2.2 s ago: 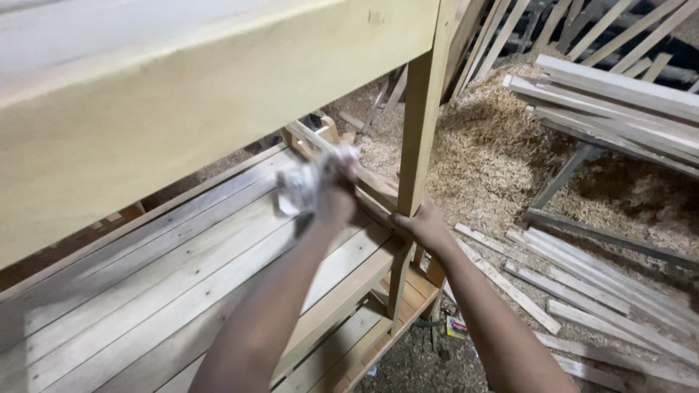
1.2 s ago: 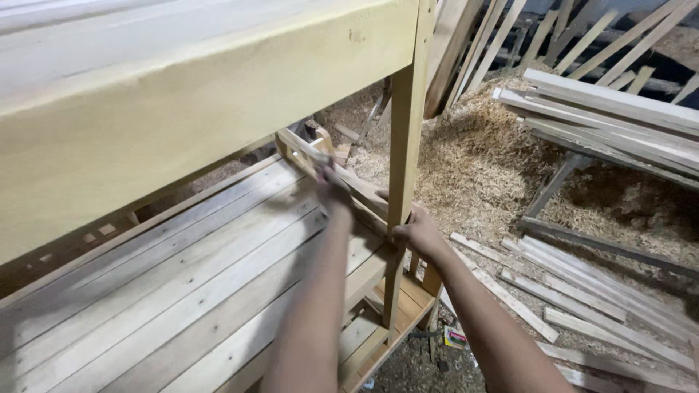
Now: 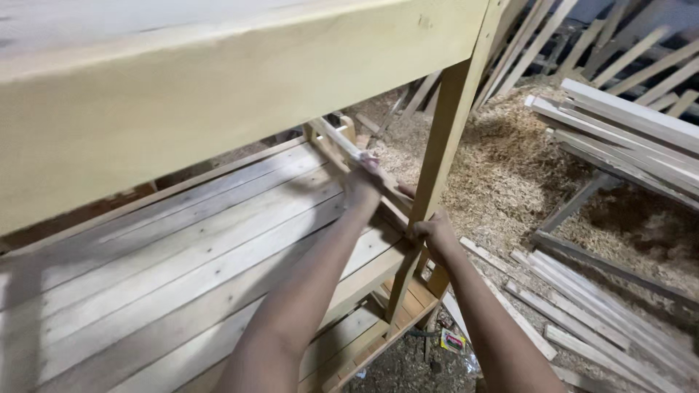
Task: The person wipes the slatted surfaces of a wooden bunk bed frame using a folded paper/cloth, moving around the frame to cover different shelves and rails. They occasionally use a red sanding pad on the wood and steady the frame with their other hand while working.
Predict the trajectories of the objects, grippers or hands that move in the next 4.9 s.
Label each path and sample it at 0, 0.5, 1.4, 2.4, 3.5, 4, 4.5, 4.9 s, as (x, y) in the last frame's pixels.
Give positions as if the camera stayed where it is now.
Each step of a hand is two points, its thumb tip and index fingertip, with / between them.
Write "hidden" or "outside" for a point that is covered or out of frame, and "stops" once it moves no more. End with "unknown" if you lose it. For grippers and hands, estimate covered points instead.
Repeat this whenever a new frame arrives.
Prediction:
folded white printed sandpaper sheet: (364, 165) (156, 275) (58, 306) (316, 207) (346, 196) (339, 196) hidden hidden
left hand: (374, 159)/(377, 171) (222, 233)/(220, 207) (157, 265)/(159, 255) (344, 156)/(339, 149) (329, 139)/(332, 143) (328, 138)/(330, 142) (300, 133)/(300, 136) (109, 223)/(108, 232)
right hand: (414, 233)/(403, 189) (415, 228)/(419, 208) (317, 234)/(318, 208) (368, 174)/(379, 169) (374, 178)/(381, 173) (374, 177)/(382, 178) (376, 176)/(377, 168) (347, 186)/(347, 173)

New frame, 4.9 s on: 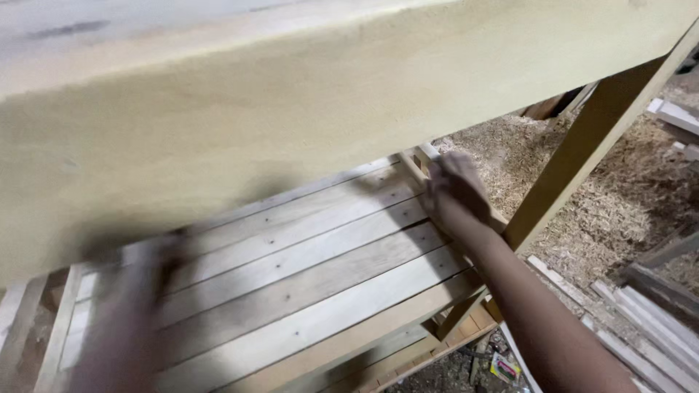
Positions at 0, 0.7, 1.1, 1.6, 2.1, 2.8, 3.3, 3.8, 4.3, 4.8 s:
folded white printed sandpaper sheet: hidden hidden hidden (136, 217) (262, 163) (312, 143) (185, 193) (98, 239) (241, 188) (265, 184)
left hand: (192, 196)/(191, 204) (236, 167)/(230, 172) (313, 152)/(302, 154) (190, 203)/(181, 209) (292, 170)/(284, 168) (363, 165)/(353, 158) (244, 198)/(230, 193) (158, 212)/(176, 230) (291, 199)/(282, 206) (312, 199)/(302, 203)
right hand: (420, 187)/(421, 173) (365, 224)/(364, 200) (361, 222)/(357, 198) (358, 221)/(353, 200) (368, 219)/(357, 198) (360, 222)/(351, 199) (353, 219)/(343, 195) (363, 212)/(361, 185) (336, 233)/(337, 200) (335, 236)/(340, 197)

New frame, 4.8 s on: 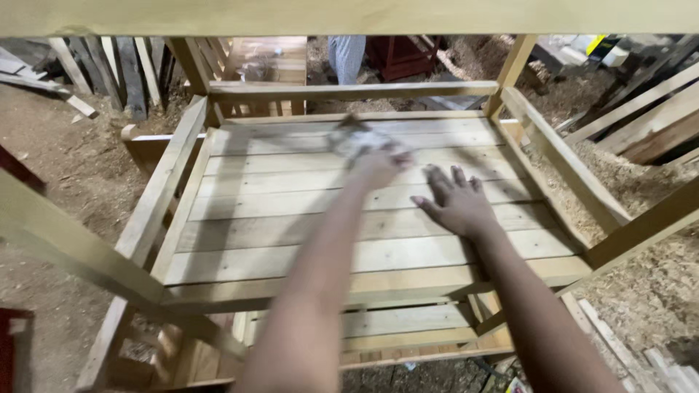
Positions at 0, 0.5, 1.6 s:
folded white printed sandpaper sheet: (359, 140) (265, 153) (407, 158)
left hand: (399, 165)/(384, 168) (306, 174)/(301, 179) (434, 171)/(432, 171)
right hand: (417, 202)/(429, 170) (414, 197)/(434, 167) (437, 188)/(476, 140)

